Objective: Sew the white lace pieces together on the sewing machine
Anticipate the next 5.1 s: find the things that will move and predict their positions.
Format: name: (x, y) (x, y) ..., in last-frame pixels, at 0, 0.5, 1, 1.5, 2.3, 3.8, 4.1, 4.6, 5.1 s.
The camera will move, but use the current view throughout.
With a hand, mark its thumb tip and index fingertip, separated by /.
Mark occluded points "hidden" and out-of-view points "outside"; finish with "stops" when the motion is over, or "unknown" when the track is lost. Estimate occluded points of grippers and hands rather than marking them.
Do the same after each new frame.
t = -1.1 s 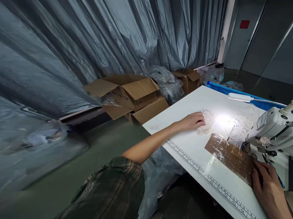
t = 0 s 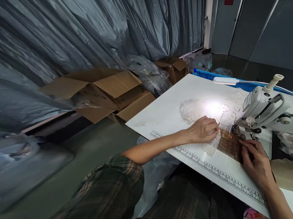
white lace piece: (211, 142) (213, 169) (216, 138) (215, 140) (212, 137) (217, 136) stops
left hand: (217, 130)/(215, 133) (232, 154)/(234, 156) (222, 127)/(222, 127) (228, 134)/(226, 135) (225, 136)/(222, 138) (225, 138)/(224, 139) (223, 139)/(222, 142) (223, 140)/(222, 143) (223, 140)/(222, 145)
right hand: (242, 147)/(238, 141) (228, 164)/(215, 152) (243, 140)/(239, 136) (242, 140)/(238, 138) outside (235, 152)/(225, 145) (233, 152)/(224, 145) (233, 152)/(223, 144) (239, 146)/(230, 139)

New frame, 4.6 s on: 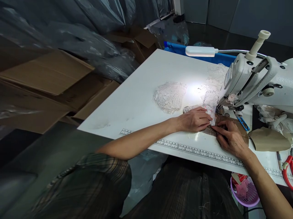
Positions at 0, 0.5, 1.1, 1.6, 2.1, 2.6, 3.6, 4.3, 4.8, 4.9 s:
white lace piece: (202, 120) (202, 119) (204, 119) (204, 119) (204, 119) (205, 115) (206, 113) stops
left hand: (208, 123)/(208, 126) (208, 123)/(208, 127) (211, 122)/(211, 117) (211, 123)/(214, 116) (212, 123)/(213, 115) (212, 118)/(216, 114) (211, 117)/(216, 114) (210, 117)/(216, 114) stops
right hand: (218, 132)/(209, 127) (224, 126)/(215, 121) (219, 129)/(211, 123) (219, 130)/(211, 123) (219, 129)/(210, 122) (218, 127)/(210, 120) (218, 126)/(212, 120) (218, 126)/(211, 119) (217, 125)/(211, 119) (217, 124)/(211, 118)

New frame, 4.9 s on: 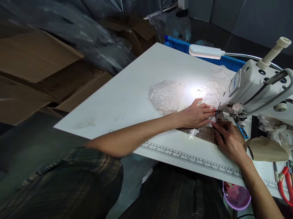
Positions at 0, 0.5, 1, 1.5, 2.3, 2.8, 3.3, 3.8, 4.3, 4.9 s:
white lace piece: (206, 115) (207, 112) (208, 110) (208, 110) (208, 109) (210, 106) (209, 105) (210, 102) (209, 100) (200, 114)
left hand: (210, 120)/(215, 116) (211, 117)/(215, 112) (211, 118)/(211, 118) (212, 117)/(212, 119) (211, 120)/(210, 121) (208, 123)/(210, 124) (208, 124)/(212, 121) (209, 125)/(214, 117) (210, 123)/(215, 113) (205, 106)/(212, 109)
right hand: (216, 130)/(210, 123) (217, 128)/(213, 119) (226, 126)/(222, 121) (220, 129)/(214, 125) (218, 129)/(212, 121) (218, 129)/(211, 121) (217, 128)/(213, 118) (230, 119)/(222, 123) (231, 123)/(229, 122) (228, 127)/(224, 125)

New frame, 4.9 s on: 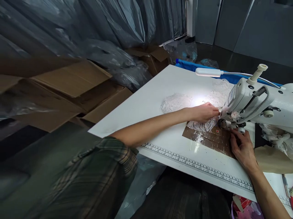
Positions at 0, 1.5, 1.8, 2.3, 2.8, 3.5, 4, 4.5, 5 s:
white lace piece: (204, 123) (203, 126) (203, 126) (203, 126) (203, 126) (203, 127) (201, 128) stops
left hand: (209, 115)/(216, 118) (209, 119)/(213, 116) (212, 120)/(216, 114) (213, 119)/(216, 115) (213, 120)/(216, 114) (209, 118)/(218, 112) (212, 122)/(220, 112) (210, 121)/(218, 114) (216, 127)/(213, 122)
right hand: (231, 135)/(228, 133) (236, 136)/(231, 133) (235, 136)/(230, 132) (235, 137)/(229, 132) (234, 137)/(229, 132) (219, 130)/(216, 123) (214, 125)/(213, 124) (213, 125)/(213, 124) (232, 130)/(232, 128)

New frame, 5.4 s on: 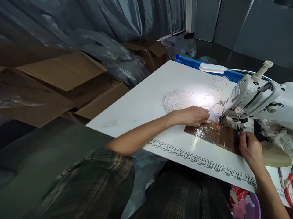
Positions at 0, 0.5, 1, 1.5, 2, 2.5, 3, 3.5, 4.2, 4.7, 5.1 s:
white lace piece: (200, 119) (199, 124) (198, 121) (194, 139) (195, 138) (193, 131) (193, 131) (192, 140) (194, 136) (195, 137) (190, 137)
white lace piece: (211, 97) (211, 97) (211, 97) (208, 102) (206, 106) (205, 108) (204, 110) (205, 108) (210, 110) (204, 110) (198, 111)
blue thread snips: (239, 132) (222, 128) (238, 143) (243, 146) stops
left hand: (206, 121)/(202, 123) (208, 125)/(206, 129) (209, 155)/(208, 148) (217, 120)/(216, 120) (211, 116)/(215, 114) (206, 104)/(209, 104) (204, 108)/(207, 103) (201, 135)/(205, 132) (217, 114)/(216, 108) unknown
right hand: (239, 130)/(237, 138) (220, 122)/(219, 133) (241, 139)/(242, 133) (222, 142)/(219, 138) (217, 139)/(213, 136) (209, 123)/(207, 119) (208, 127)/(206, 120) (216, 120)/(212, 118) (199, 136)/(193, 132) (204, 131)/(198, 130) (198, 128)/(192, 128)

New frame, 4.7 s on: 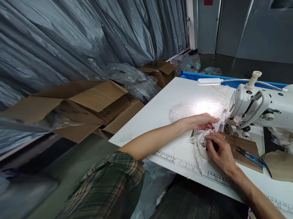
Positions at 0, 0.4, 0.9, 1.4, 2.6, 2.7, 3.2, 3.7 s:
white lace piece: (200, 148) (196, 147) (195, 147) (194, 147) (211, 161) (207, 166) (196, 167) (191, 166)
white lace piece: (208, 119) (203, 121) (202, 121) (201, 121) (218, 136) stops
blue thread snips: (251, 157) (251, 157) (251, 157) (251, 157) (249, 154) (251, 156) (225, 153) (215, 153)
right hand: (208, 141)/(203, 140) (203, 138)/(197, 138) (203, 132)/(198, 132) (203, 132)/(198, 132) (253, 154)/(255, 150) (249, 156)/(249, 150) (225, 151)/(225, 158) (212, 148)/(216, 162)

